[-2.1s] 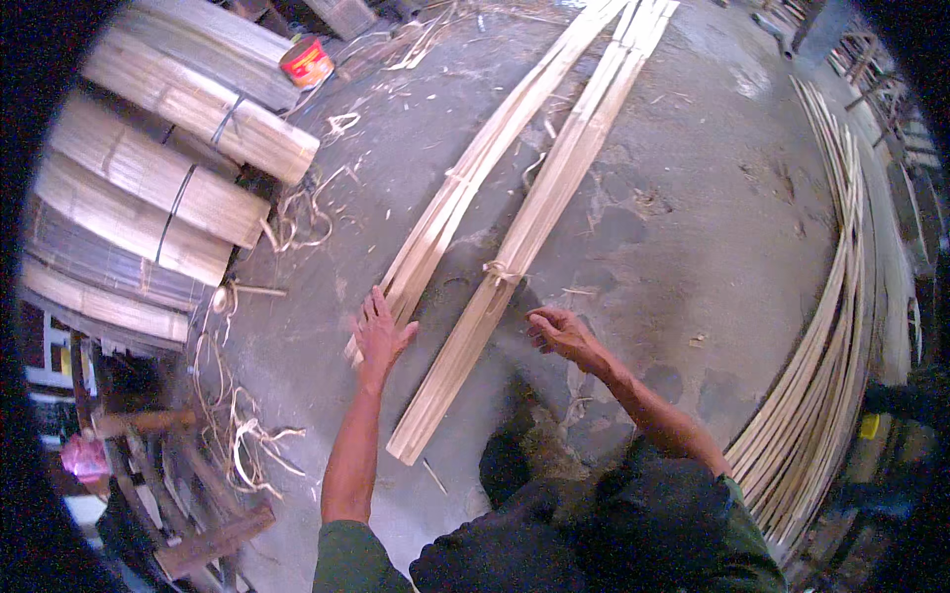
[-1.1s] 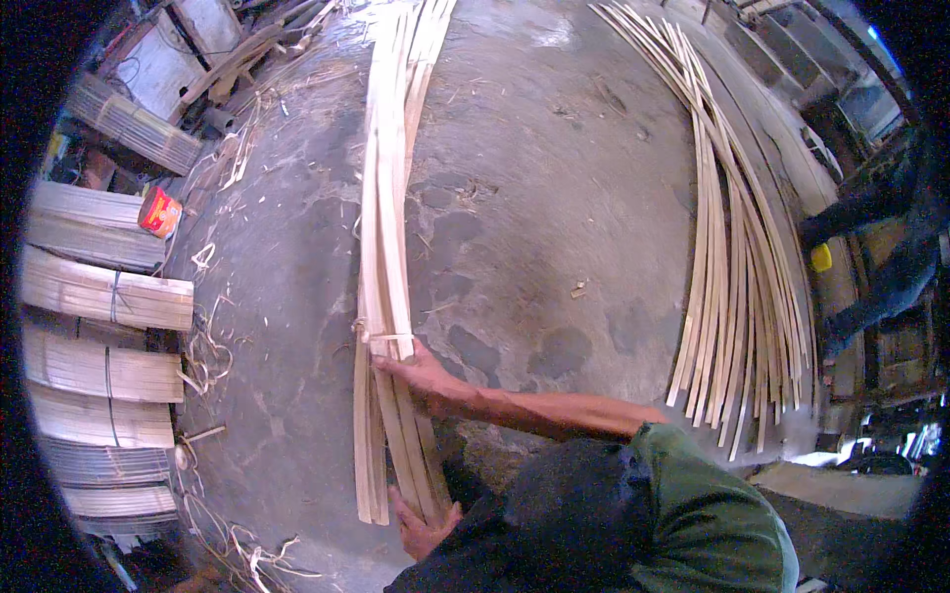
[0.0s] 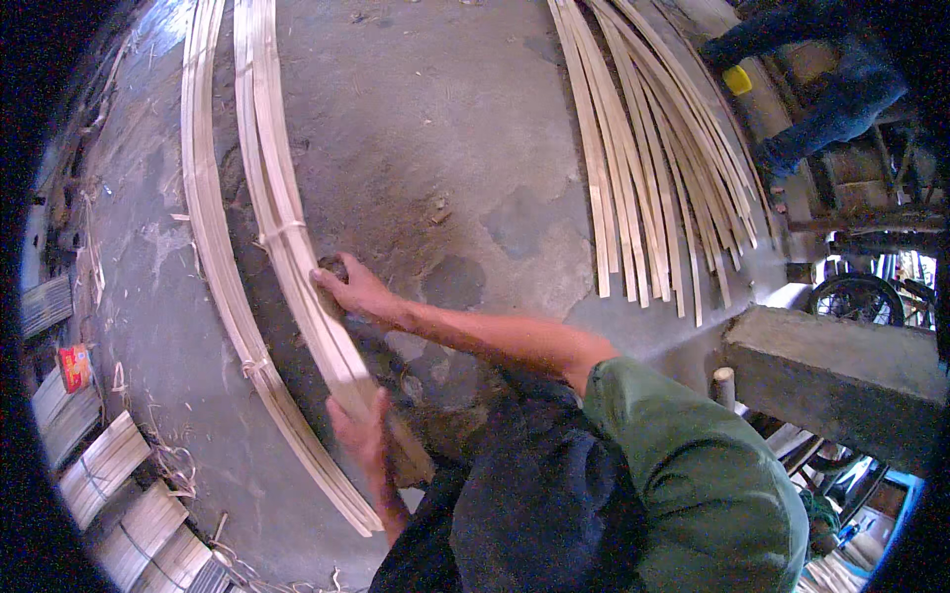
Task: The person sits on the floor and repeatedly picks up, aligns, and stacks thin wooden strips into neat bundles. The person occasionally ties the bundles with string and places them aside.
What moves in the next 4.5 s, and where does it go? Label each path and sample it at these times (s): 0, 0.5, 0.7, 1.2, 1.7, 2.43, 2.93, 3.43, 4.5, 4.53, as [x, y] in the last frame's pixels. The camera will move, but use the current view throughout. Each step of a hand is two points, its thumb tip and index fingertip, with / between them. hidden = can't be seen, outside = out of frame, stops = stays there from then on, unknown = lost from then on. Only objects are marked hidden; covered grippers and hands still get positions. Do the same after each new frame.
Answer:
bundle of bamboo strips: [275, 208] [302, 145] [302, 145] [302, 145] [302, 145] [317, 180] [271, 178] [257, 290] [249, 421] [254, 430]
bundle tie string: [282, 230] [308, 162] [308, 162] [308, 162] [308, 162] [309, 164] [266, 171] [274, 355] outside outside
left hand: [386, 390]/[352, 385] [379, 322]/[345, 309] [360, 354]/[333, 336] [371, 373]/[357, 358] [391, 406]/[381, 391] [428, 368]/[353, 364] [384, 395]/[306, 361] [413, 539]/[361, 539] [282, 556]/[271, 515] [287, 558]/[275, 515]
right hand: [320, 266]/[332, 265] [549, 254]/[547, 253] [660, 254]/[657, 255] [731, 236]/[742, 228] [733, 233]/[736, 242] [737, 217]/[738, 208] [394, 209]/[390, 199] [231, 351]/[233, 366] [260, 430]/[226, 470] [257, 429]/[230, 472]

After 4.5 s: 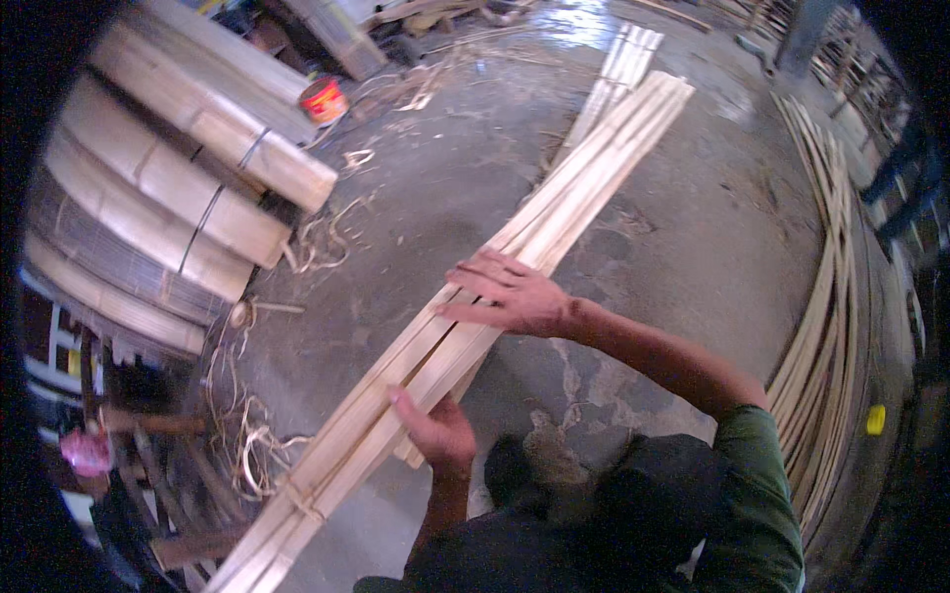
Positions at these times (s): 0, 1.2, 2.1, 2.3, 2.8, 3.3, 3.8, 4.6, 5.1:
bundle of bamboo strips: [468, 314] [577, 300] [604, 303] [614, 302] [624, 314] [621, 319] [624, 316] [631, 320] [621, 319]
bundle tie string: [301, 500] [437, 479] [586, 335] [595, 339] [614, 344] [607, 345] [619, 342] [605, 360] [609, 344]
left hand: [383, 393]/[398, 364] [456, 518]/[420, 473] [564, 399]/[546, 394] [573, 410]/[549, 403] [586, 429]/[566, 402] [578, 426]/[565, 405] [582, 431]/[568, 407] [584, 426]/[573, 406] [580, 425]/[577, 406]
right hand: [490, 317]/[444, 308] [576, 294]/[541, 293] [614, 348]/[614, 336] [591, 345]/[600, 325] [619, 337]/[623, 339] [608, 350]/[602, 356] [623, 338]/[633, 351] [609, 371]/[610, 367] [648, 346]/[649, 319]

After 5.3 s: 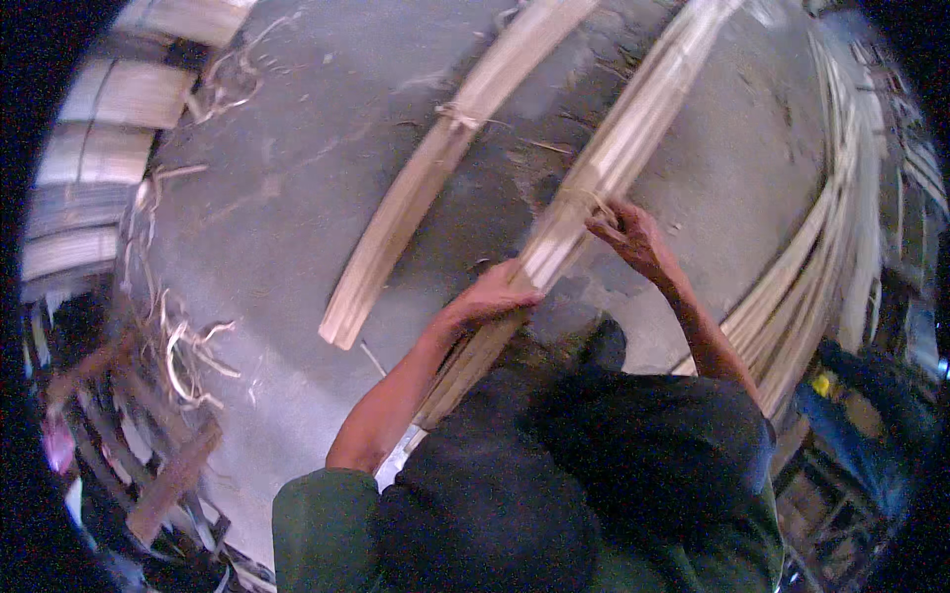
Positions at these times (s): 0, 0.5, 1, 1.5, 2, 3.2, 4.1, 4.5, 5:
bundle of bamboo strips: [601, 170] [600, 194] [588, 186] [523, 148] [416, 87] hidden [67, 187] hidden hidden
left hand: [540, 297]/[533, 269] [555, 285]/[560, 281] [509, 308]/[520, 305] [358, 377]/[329, 326] [463, 155]/[462, 135] unknown
right hand: [594, 229]/[601, 208] [631, 174]/[627, 139] [637, 133]/[646, 109] [556, 111]/[508, 110] [302, 170]/[321, 80] unknown

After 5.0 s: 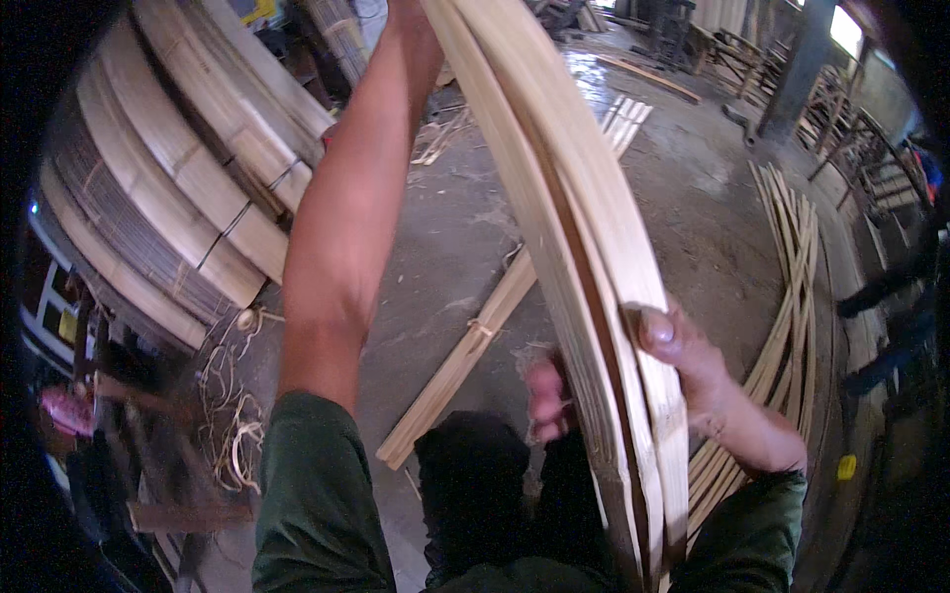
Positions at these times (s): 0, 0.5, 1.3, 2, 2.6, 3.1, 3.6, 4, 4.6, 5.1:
bundle of bamboo strips: [594, 259] [693, 273] [678, 361] [678, 393] [685, 358] [689, 336] [688, 342] [703, 335] [689, 331] [680, 320]
left hand: outside [616, 63]/[662, 93] [644, 458]/[650, 469] [679, 412]/[682, 428] [681, 419]/[682, 425] [680, 393]/[675, 394] [668, 406]/[682, 415] [695, 415]/[694, 424] [681, 419]/[676, 422] [672, 377]/[664, 370]
right hand: [646, 320]/[558, 272] [702, 390]/[672, 369] [681, 349]/[666, 359] [712, 447]/[700, 449] [621, 526]/[641, 516] [627, 478]/[653, 468] [627, 499]/[644, 490] [641, 502]/[663, 500] [608, 522]/[625, 513] [608, 462]/[612, 463]

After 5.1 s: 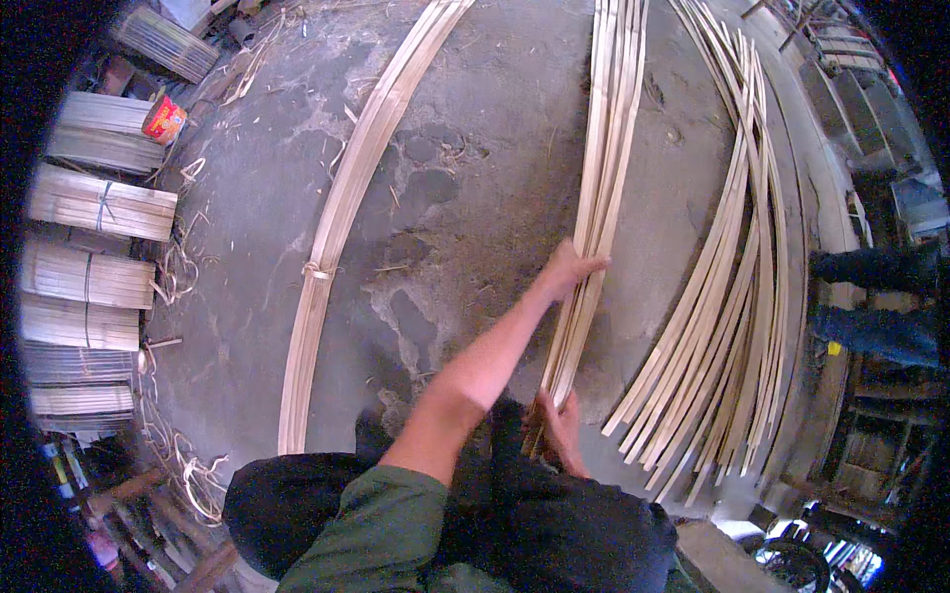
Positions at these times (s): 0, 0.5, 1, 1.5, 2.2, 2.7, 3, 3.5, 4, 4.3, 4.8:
bundle of bamboo strips: [601, 185] [587, 293] stops
thin bamboo strip: hidden hidden hidden hidden hidden [571, 273] [569, 283] [571, 260] [520, 233] [474, 184] [455, 170]
thin bamboo strip: hidden hidden hidden hidden hidden hidden hidden hidden [574, 265] [586, 216] [563, 199]
left hand: [606, 264]/[594, 252] [318, 144]/[320, 122] [380, 471]/[383, 452] [396, 435]/[401, 417] [417, 554]/[421, 535] [425, 519]/[432, 498] [380, 482]/[386, 464] [482, 400]/[484, 392] [490, 320]/[495, 330] [436, 322]/[441, 334] [421, 318]/[422, 321]
right hand: [539, 393]/[548, 388] [588, 402]/[599, 389] [553, 350]/[567, 332] [406, 348]/[414, 342] [453, 435]/[459, 433] [542, 364]/[547, 356] [541, 365]/[549, 354] [543, 364]/[551, 348] [555, 353]/[574, 343] [559, 354]/[580, 335] [529, 355]/[554, 319]

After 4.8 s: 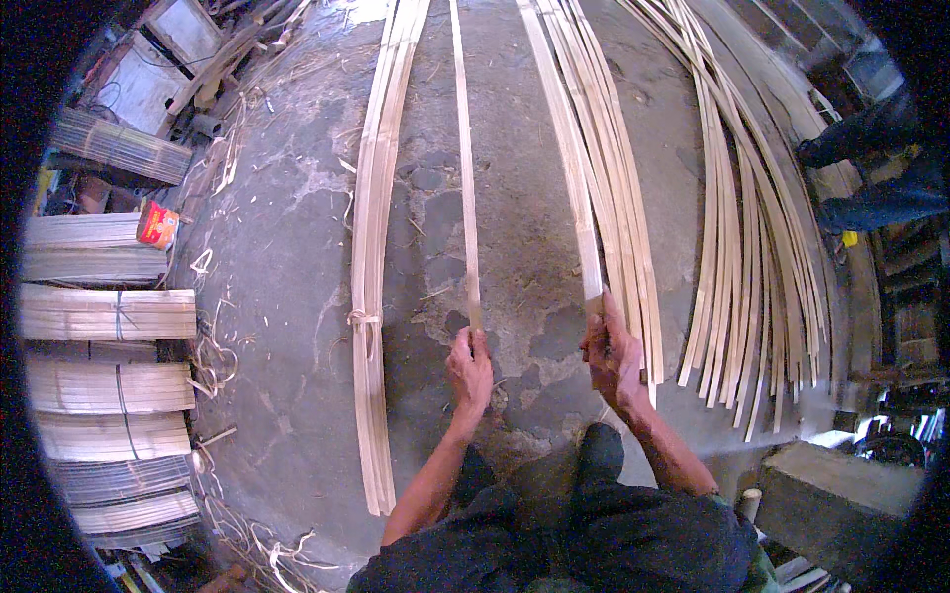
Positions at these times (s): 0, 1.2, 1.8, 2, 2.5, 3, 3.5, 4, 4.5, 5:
thin bamboo strip: [468, 185] [487, 192] [488, 196] [486, 204] [486, 219] [488, 181] [487, 187] [480, 192] [469, 191] [461, 193]
thin bamboo strip: [576, 178] [526, 192] [507, 194] [509, 206] [495, 188] stops
thin bamboo strip: hidden [594, 181] [594, 181] [594, 181] [606, 207] [585, 170] [520, 188] [512, 192] [502, 191] [492, 193]
left hand: [478, 332]/[479, 336] [499, 359]/[494, 354] [500, 372]/[493, 359] [498, 375]/[492, 360] [499, 378]/[488, 361] [510, 373]/[500, 356] [507, 374]/[495, 357] [496, 381]/[486, 366] [481, 355]/[474, 351] [471, 359]/[463, 353]
right hand: [593, 330]/[605, 288] [539, 374]/[547, 343] [512, 383]/[519, 350] [512, 385]/[515, 352] [617, 338]/[628, 309] [614, 336]/[621, 315] [539, 386]/[550, 355] [526, 394]/[537, 363] [520, 384]/[531, 351] [492, 402]/[505, 365]

